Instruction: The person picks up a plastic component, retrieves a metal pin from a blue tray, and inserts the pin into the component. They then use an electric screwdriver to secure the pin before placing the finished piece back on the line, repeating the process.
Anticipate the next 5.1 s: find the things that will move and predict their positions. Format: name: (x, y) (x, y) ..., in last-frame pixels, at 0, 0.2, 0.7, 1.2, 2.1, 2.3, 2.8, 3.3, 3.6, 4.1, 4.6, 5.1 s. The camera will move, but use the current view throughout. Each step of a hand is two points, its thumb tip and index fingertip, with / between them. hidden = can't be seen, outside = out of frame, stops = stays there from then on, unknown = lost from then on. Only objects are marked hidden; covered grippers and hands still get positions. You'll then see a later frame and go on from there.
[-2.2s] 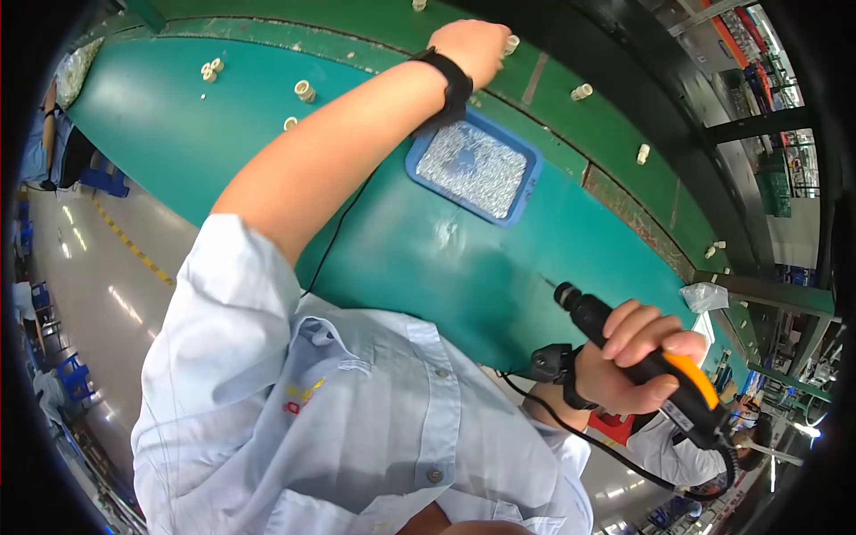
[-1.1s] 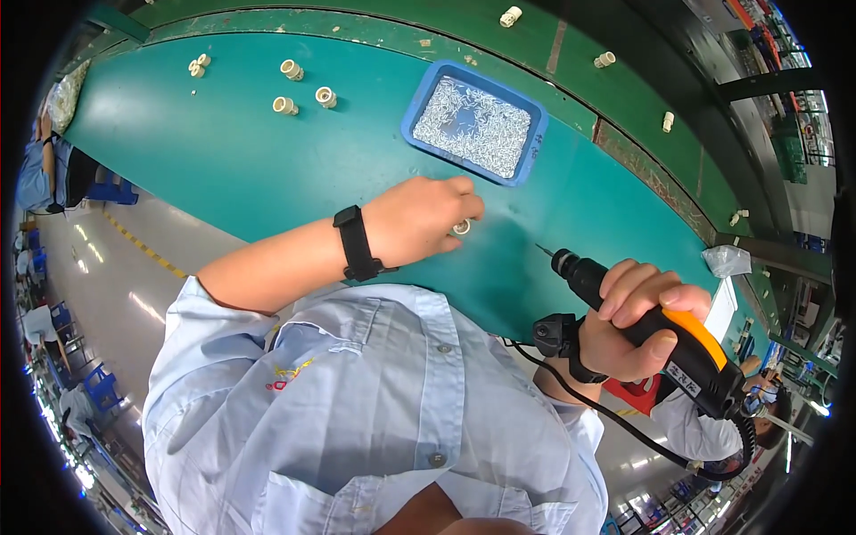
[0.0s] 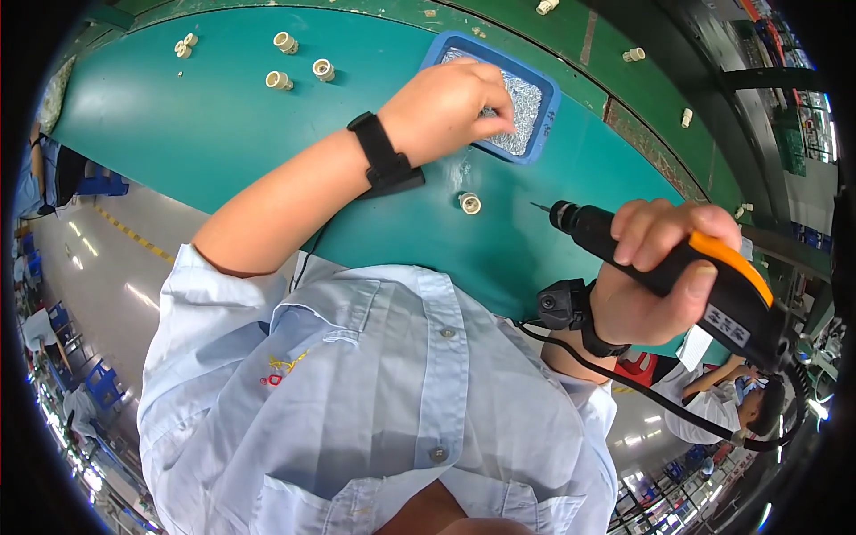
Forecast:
black and orange electric screwdriver: (673, 272) (668, 302) (646, 286) (627, 277) (590, 210) (578, 205) (573, 181) (644, 270) (653, 264) (670, 286) (685, 287) (681, 269)
left hand: (501, 124)/(500, 117) (493, 207)/(498, 195) (488, 226)/(497, 209) (482, 219)/(486, 204) (476, 213)/(482, 196) (475, 212)/(480, 197) (464, 209)/(477, 190) (495, 129)/(496, 114) (497, 112)/(489, 104) (489, 129)/(485, 118) (493, 91)/(506, 87) (500, 84)/(511, 76)
right hand: (714, 292)/(701, 214) (735, 370)/(736, 285) (714, 336)/(693, 241) (709, 333)/(685, 230) (601, 192)/(597, 143) (583, 185)/(586, 144) (582, 162)/(559, 135) (695, 286)/(676, 232) (703, 276)/(686, 226) (686, 293)/(673, 240) (689, 284)/(679, 234) (717, 272)/(699, 220)

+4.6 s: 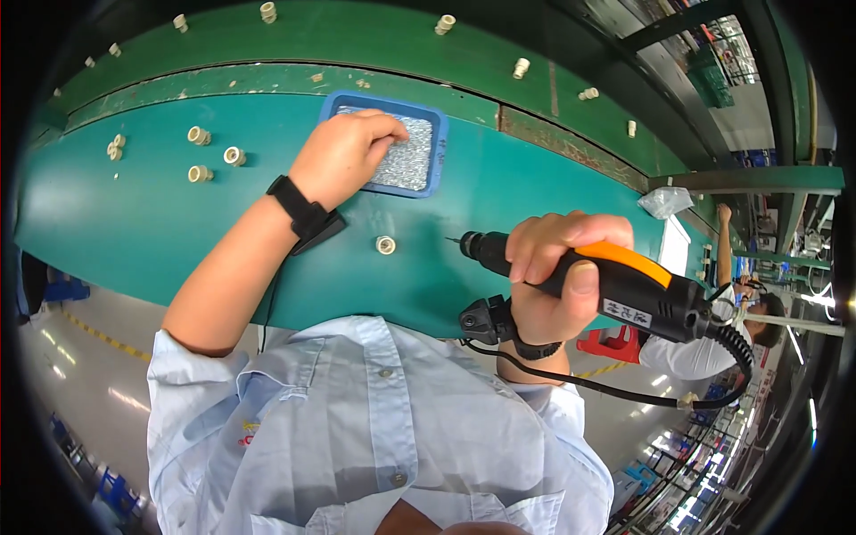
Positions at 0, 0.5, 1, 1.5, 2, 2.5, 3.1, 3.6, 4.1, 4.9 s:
black and orange electric screwdriver: (588, 278) (573, 266) (560, 261) (531, 275) (513, 258) (480, 231) (461, 208) (598, 272) (607, 283) (562, 281)
cream plastic socket component: hidden hidden hidden hidden hidden hidden hidden (345, 23) (351, 21) (364, 245)
left hand: (388, 142)/(399, 133) (392, 134)/(401, 122) (391, 168)/(401, 151) (399, 242)/(408, 214) (403, 245)/(405, 216) (392, 250)/(402, 229) (393, 248)/(399, 228) (387, 80)/(387, 68) (351, 29)/(351, 17) (373, 249)/(378, 235)
right hand: (588, 276)/(573, 230) (609, 258)/(582, 213) (643, 281)/(605, 209) (642, 316)/(589, 236) (594, 281)/(543, 200) (496, 209)/(483, 169) (432, 183)/(429, 169) (670, 308)/(642, 251) (631, 287)/(616, 252) (596, 289)/(575, 240)

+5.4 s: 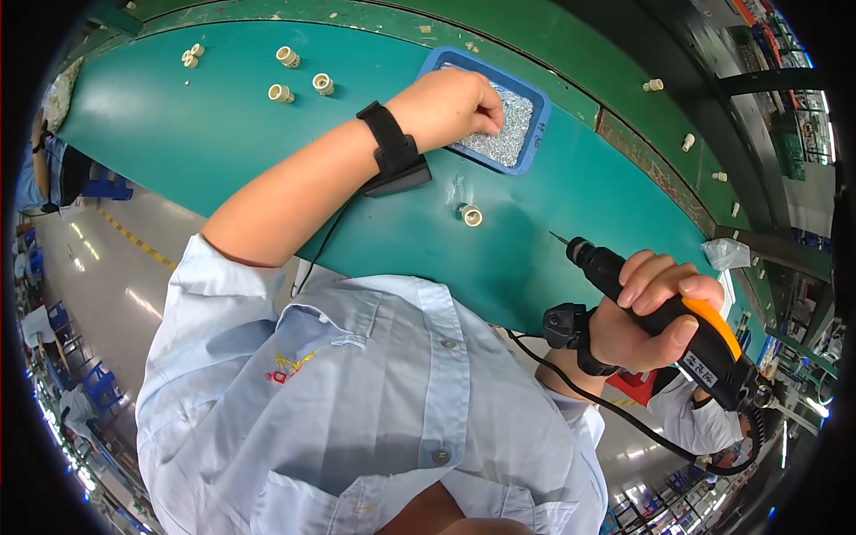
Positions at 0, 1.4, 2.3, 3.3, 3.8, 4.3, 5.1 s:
black and orange electric screwdriver: (665, 318) (641, 293) (605, 218) (654, 289) (657, 286) (641, 302) (625, 266)
cream plastic socket component: (471, 215) (471, 215) (489, 203) (475, 207) (475, 207) (475, 207) (482, 201)
left hand: (492, 129)/(491, 126) (500, 228)/(498, 217) (490, 220)/(497, 204) (481, 135)/(485, 123) (491, 107)/(494, 104) (487, 224)/(490, 212) (481, 218)/(485, 197)
right hand: (694, 334)/(687, 283) (713, 351)/(694, 268) (620, 199)/(602, 166) (705, 315)/(685, 253) (703, 308)/(685, 248) (711, 370)/(694, 289) (679, 300)/(651, 216)

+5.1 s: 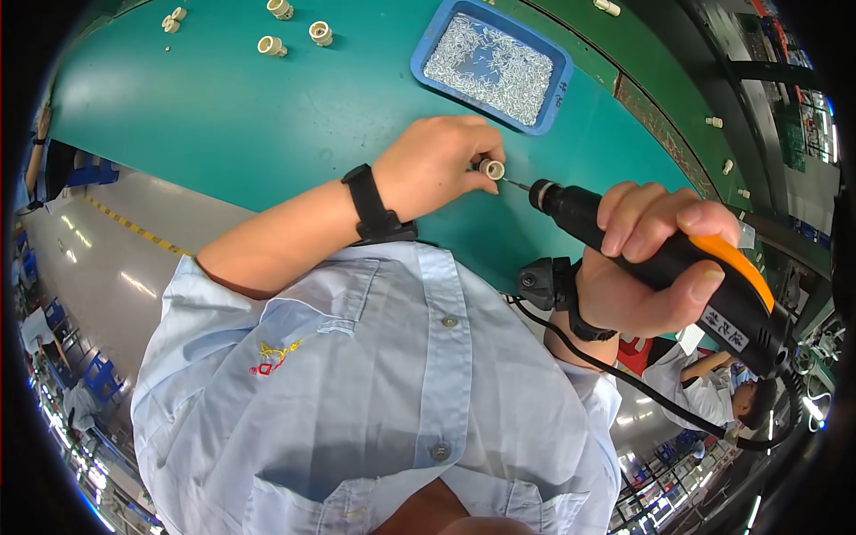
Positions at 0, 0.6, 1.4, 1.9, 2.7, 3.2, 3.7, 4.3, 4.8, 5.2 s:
black and orange electric screwdriver: (663, 265) (639, 219) (703, 314) (689, 298) (692, 296) (682, 298) (681, 297) (679, 295) (664, 299) (655, 299)
cream plastic socket component: (492, 169) (496, 175) (552, 3) (631, 14) stops
left hand: (489, 186)/(494, 162) (488, 187)/(503, 167) (541, 21)/(545, 3) outside (457, 178)/(473, 167) (498, 113)/(500, 89) (489, 71)/(485, 59) (485, 145)/(495, 139) (476, 183)/(488, 177) (484, 202)/(481, 189)
right hand: (718, 313)/(694, 211) (652, 195)/(644, 152) (742, 376)/(750, 309) (713, 323)/(706, 271) (717, 318)/(710, 249) (712, 321)/(707, 254) unknown

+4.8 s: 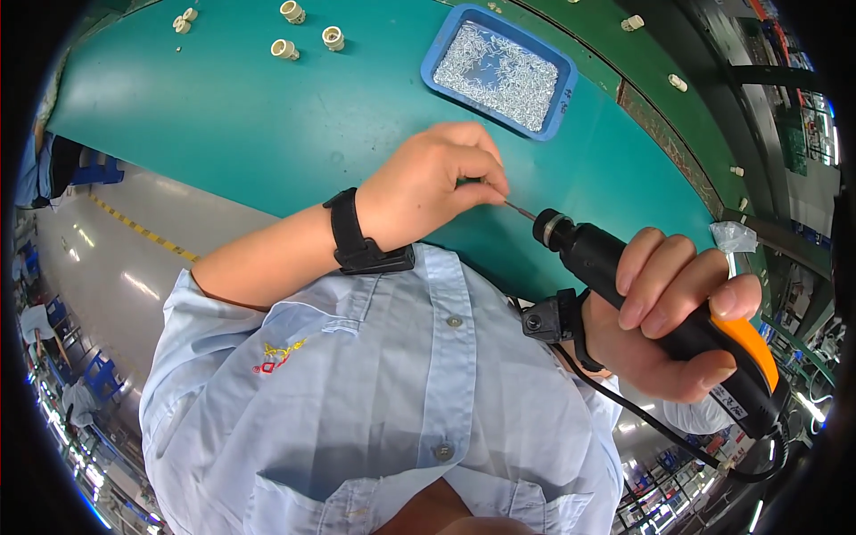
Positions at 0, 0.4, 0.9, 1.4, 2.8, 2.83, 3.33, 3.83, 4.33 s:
black and orange electric screwdriver: (665, 308) (656, 307) (666, 277) (639, 218) (680, 305) (681, 301) (678, 301) (666, 280) (647, 241)
left hand: (488, 195)/(500, 190) (496, 214)/(494, 201) (499, 208)/(508, 185) (503, 201)/(512, 183) (520, 85)/(522, 75) (521, 91)/(523, 81) (501, 196)/(504, 184) (505, 193)/(510, 173) (486, 191)/(502, 169)
right hand: (723, 390)/(727, 305) (714, 392)/(714, 300) (720, 326)/(709, 223) (657, 207)/(637, 158) (722, 337)/(718, 270) (723, 338)/(720, 269) (730, 378)/(739, 286) (713, 348)/(707, 241) (679, 248)/(658, 168)

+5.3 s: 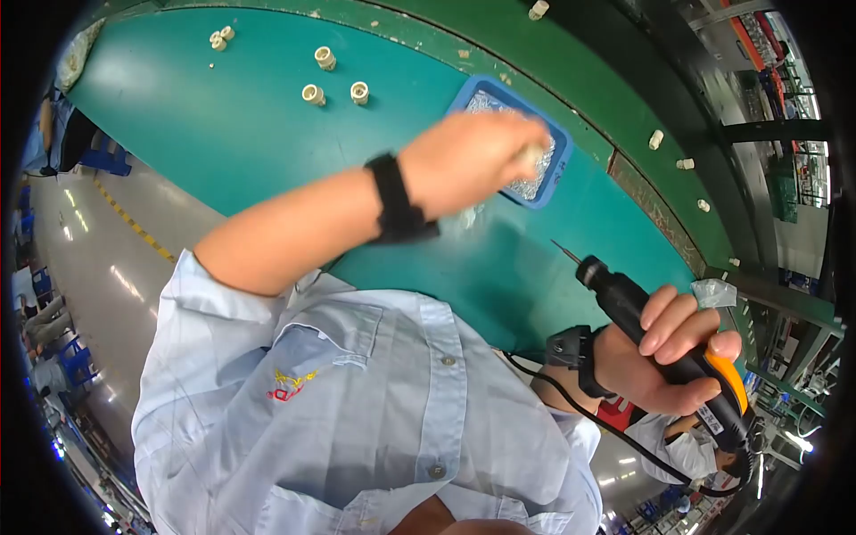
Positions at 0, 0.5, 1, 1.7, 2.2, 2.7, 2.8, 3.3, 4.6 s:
black and orange electric screwdriver: (666, 348) (660, 348) (662, 329) (659, 353) (655, 343) (645, 338) (645, 336) (641, 335) (616, 339)
cream plastic socket component: (531, 155) (525, 72) (516, 14) (516, 14) (516, 14) hidden hidden hidden hidden
cream plastic socket component: hidden outside (397, 28) (460, 231) (466, 229) (471, 227) (471, 227) (471, 227) hidden
left hand: (529, 163)/(534, 148) (489, 5)/outside outside (456, 242)/(466, 231) (479, 221)/(489, 202) (506, 159)/(503, 152) (506, 149)/(503, 140) (491, 126)/(501, 123) (481, 256)/(479, 246)
right hand: (704, 392)/(708, 334) (680, 360)/(677, 326) (678, 339)/(676, 306) (661, 363)/(660, 315) (676, 356)/(675, 310) (673, 353)/(670, 305) (674, 352)/(671, 302) (670, 348)/(666, 296) (682, 416)/(677, 322)

